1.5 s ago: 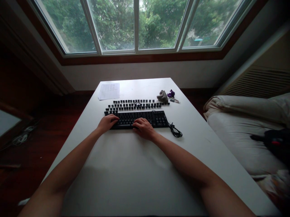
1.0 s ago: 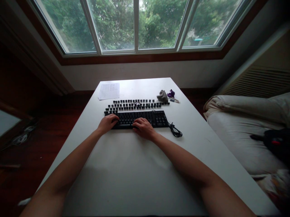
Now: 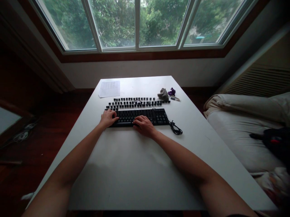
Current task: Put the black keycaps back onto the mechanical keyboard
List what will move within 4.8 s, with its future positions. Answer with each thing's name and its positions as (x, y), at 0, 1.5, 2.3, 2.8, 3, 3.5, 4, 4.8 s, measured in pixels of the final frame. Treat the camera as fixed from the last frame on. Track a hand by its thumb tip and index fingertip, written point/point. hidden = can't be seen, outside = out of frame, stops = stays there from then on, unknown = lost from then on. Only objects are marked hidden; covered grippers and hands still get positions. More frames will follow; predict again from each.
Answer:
left hand: (118, 118)/(116, 118) (118, 109)/(119, 109) (117, 117)/(118, 117) (116, 115)/(119, 115) (117, 116)/(119, 116) (117, 115)/(119, 113) stops

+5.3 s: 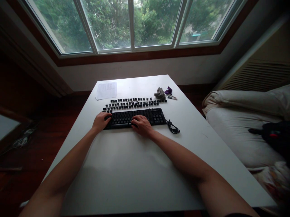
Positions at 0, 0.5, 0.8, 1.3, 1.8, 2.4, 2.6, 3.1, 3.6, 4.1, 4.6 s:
left hand: (111, 118)/(112, 116) (111, 120)/(113, 119) (112, 120)/(113, 119) (112, 120)/(113, 120) (112, 121)/(113, 120) (116, 129)/(114, 118) (116, 128)/(114, 118) (115, 128)/(115, 119) (113, 126)/(112, 119) (112, 128)/(114, 120) (114, 128)/(116, 120)
right hand: (132, 126)/(131, 123) (133, 126)/(131, 123) (133, 126)/(131, 123) (132, 126)/(131, 124) (132, 126)/(131, 124) (132, 126)/(131, 124) (132, 126)/(131, 123) (132, 126)/(130, 123) (131, 126)/(129, 123) (125, 127)/(122, 121) (124, 127)/(122, 120)

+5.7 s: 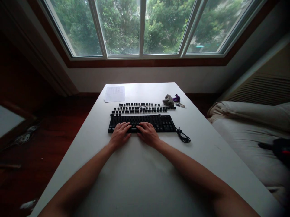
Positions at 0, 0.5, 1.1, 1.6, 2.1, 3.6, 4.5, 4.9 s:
left hand: (130, 134)/(132, 126) (114, 124)/(114, 120) (111, 125)/(113, 118) stops
right hand: (138, 133)/(136, 127) (139, 134)/(137, 128) (131, 126)/(131, 123) (119, 115)/(118, 114) (118, 114)/(118, 114) (120, 120)/(119, 118) (122, 117)/(120, 115) (123, 117)/(119, 116)

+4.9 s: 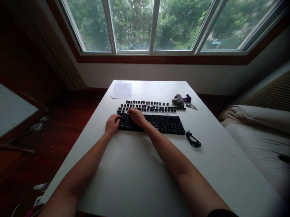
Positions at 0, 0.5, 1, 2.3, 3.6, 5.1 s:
small black keycap: (128, 113) (123, 116) (123, 116) (121, 118) (122, 119) hidden
left hand: (119, 120)/(121, 117) (119, 120)/(121, 117) (119, 120)/(121, 117) (119, 120)/(121, 117) (116, 121)/(121, 117) (119, 112)/(122, 112)
right hand: (131, 114)/(127, 114) (128, 117)/(122, 117) (128, 118)/(122, 118) (124, 122)/(121, 119) (125, 121)/(123, 121) (122, 136)/(125, 136)

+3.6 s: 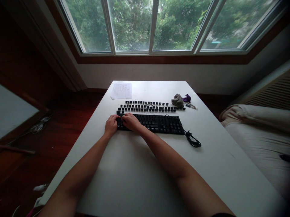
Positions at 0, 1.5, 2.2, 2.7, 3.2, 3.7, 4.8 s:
small black keycap: (122, 112) (122, 112) (124, 111) (124, 111) (124, 111) (122, 110) (123, 120)
left hand: (115, 121)/(120, 118) (118, 113)/(121, 112) (125, 111)/(126, 110) (125, 110)/(126, 109) (126, 111)/(126, 111) (125, 110)/(126, 110) (125, 120)/(125, 120)
right hand: (124, 122)/(122, 121) (121, 137)/(124, 137) (124, 130)/(125, 129) (123, 137)/(125, 138) stops

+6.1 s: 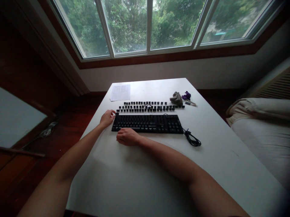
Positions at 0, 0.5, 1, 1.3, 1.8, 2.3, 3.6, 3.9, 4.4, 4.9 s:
wide black keycap: (116, 113) (117, 113) (116, 120) (116, 121) (115, 121) (115, 121) (115, 122) stops
left hand: (115, 116)/(115, 114) (116, 114)/(117, 112) (116, 121)/(116, 121) (116, 122)/(116, 121) (116, 123)/(116, 122) (116, 122)/(117, 121) (115, 122)/(117, 122) (115, 123)/(117, 122) (115, 122)/(116, 121) (115, 123)/(115, 120)
right hand: (117, 140)/(120, 140) (118, 139)/(121, 140) (118, 140)/(121, 140) (118, 140)/(121, 140) (118, 140)/(121, 140) (118, 140)/(121, 140) (118, 140)/(121, 140) (118, 141)/(121, 141) (121, 131)/(119, 129) (121, 132)/(119, 128)

